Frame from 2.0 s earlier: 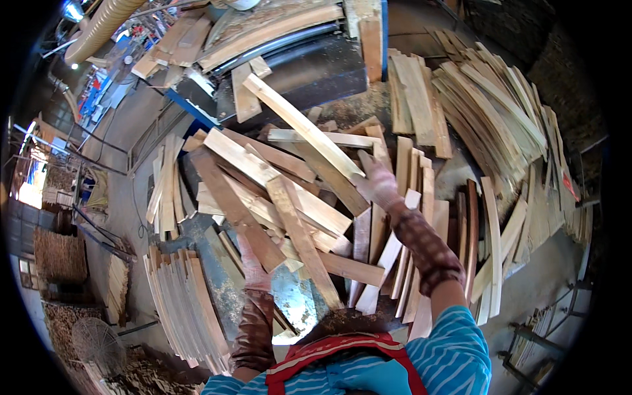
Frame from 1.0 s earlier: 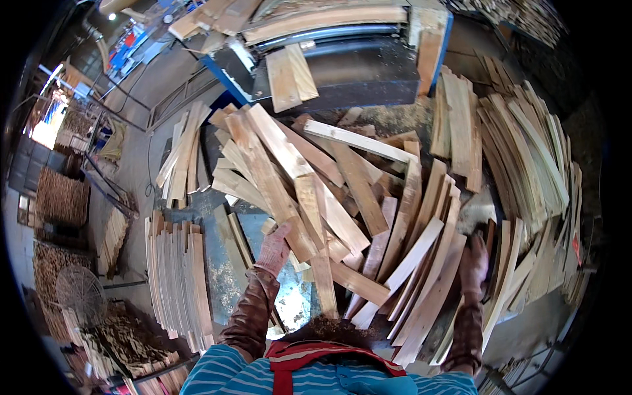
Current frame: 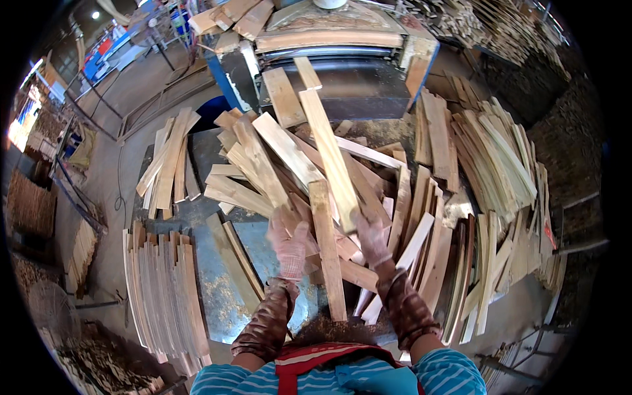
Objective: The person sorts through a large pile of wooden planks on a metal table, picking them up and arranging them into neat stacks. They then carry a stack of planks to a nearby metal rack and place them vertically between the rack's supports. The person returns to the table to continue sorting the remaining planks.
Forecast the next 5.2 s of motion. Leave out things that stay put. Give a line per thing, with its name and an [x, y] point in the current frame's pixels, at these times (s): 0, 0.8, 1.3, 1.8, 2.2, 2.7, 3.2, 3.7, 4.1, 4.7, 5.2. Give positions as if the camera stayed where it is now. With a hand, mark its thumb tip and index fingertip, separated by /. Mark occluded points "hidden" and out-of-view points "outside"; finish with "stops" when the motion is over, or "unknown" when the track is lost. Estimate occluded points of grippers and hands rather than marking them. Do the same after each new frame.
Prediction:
long knotty brown plank: [271, 183] [271, 205] stops
pale straight wooden plank: [329, 158] [265, 229] [264, 223] [269, 241] [300, 245] [366, 263] [375, 269] [370, 266] [346, 253] [254, 269] [156, 228]
pale straight wooden plank: [307, 73] [299, 91] [297, 95] [326, 170] [348, 217] [354, 252] [362, 253] [354, 252] [348, 255] [267, 262] [159, 222]
wide grained wooden plank: hidden hidden [319, 77] [319, 77] [319, 77] [319, 77] [319, 77] [319, 77] [319, 77] [319, 77] [309, 110]
left hand: [297, 223]/[281, 211] [264, 255]/[283, 262] [261, 248]/[288, 258] [275, 264]/[290, 268] [299, 276]/[305, 272] [339, 287]/[340, 270] [303, 285]/[306, 279] [307, 289]/[310, 283] [327, 293]/[324, 276] [264, 316]/[272, 299] [176, 228]/[178, 228]
right hand: [350, 211]/[346, 206] [309, 128]/[324, 118] [306, 131]/[323, 120] [338, 234]/[356, 210] [343, 289]/[370, 269] [351, 306]/[334, 294] [372, 304]/[347, 290] [373, 302]/[348, 289] [333, 306]/[333, 292] [356, 216]/[364, 199] [331, 174]/[340, 157]

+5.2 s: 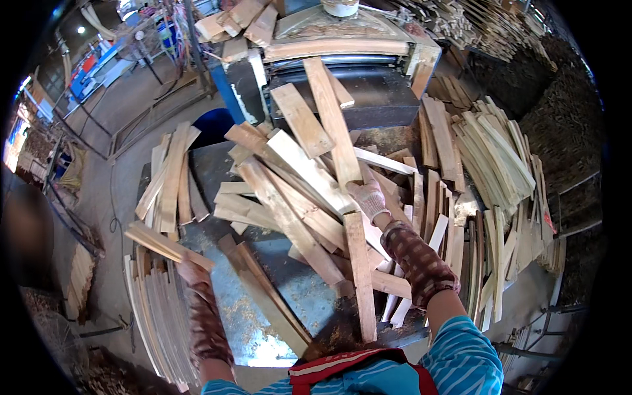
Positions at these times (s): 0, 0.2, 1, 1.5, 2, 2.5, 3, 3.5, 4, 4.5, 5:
pale straight wooden plank: [171, 243] [166, 230] stops
wide grained wooden plank: [332, 120] [336, 128] [327, 211] [303, 215] [236, 318] [248, 324] [261, 301] [253, 283] [172, 226] stops
narrow tan wooden plank: [339, 89] [339, 89] [345, 105] [365, 155] [271, 219] [168, 224] [168, 224] [168, 224] hidden hidden hidden
short wide wooden board: [302, 120] [302, 120] [302, 120] [302, 120] [302, 120] [302, 120] [302, 120] [302, 120] [318, 160] [276, 220] [284, 255]
long grained wooden slat: hidden hidden hidden hidden [312, 122] [312, 122] [312, 122] [312, 122] [312, 122] [312, 122] [331, 161]
left hand: [189, 247]/[191, 247] [184, 235]/[188, 233] [307, 273]/[311, 260] [304, 267]/[312, 258] [274, 335]/[275, 326] [277, 338]/[279, 330] [297, 329]/[302, 325] [269, 306]/[282, 301] [204, 235]/[209, 233] [295, 241]/[305, 232] [297, 271]/[308, 263]
right hand: [354, 185]/[362, 168] [356, 180]/[355, 179] [364, 148]/[374, 131] [365, 216]/[369, 208] [317, 282]/[315, 251] [263, 319]/[259, 293] [292, 317]/[288, 302] [288, 305]/[285, 292] [307, 209]/[330, 180] [307, 254]/[313, 225] [357, 228]/[362, 199]

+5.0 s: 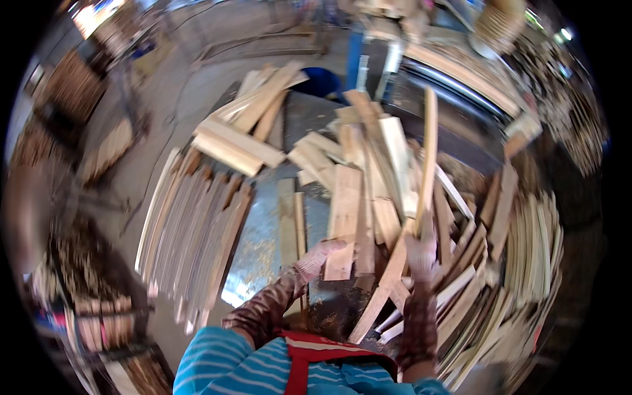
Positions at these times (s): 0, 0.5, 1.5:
short wide wooden board: [343, 222] [279, 246] [330, 263]
long grained wooden slat: [428, 163] [263, 123] [245, 151]
left hand: [341, 243]/[352, 241] [286, 261]/[303, 255] [329, 279]/[337, 278]
right hand: [409, 233]/[425, 211] [313, 191]/[317, 163] [314, 311]/[348, 278]

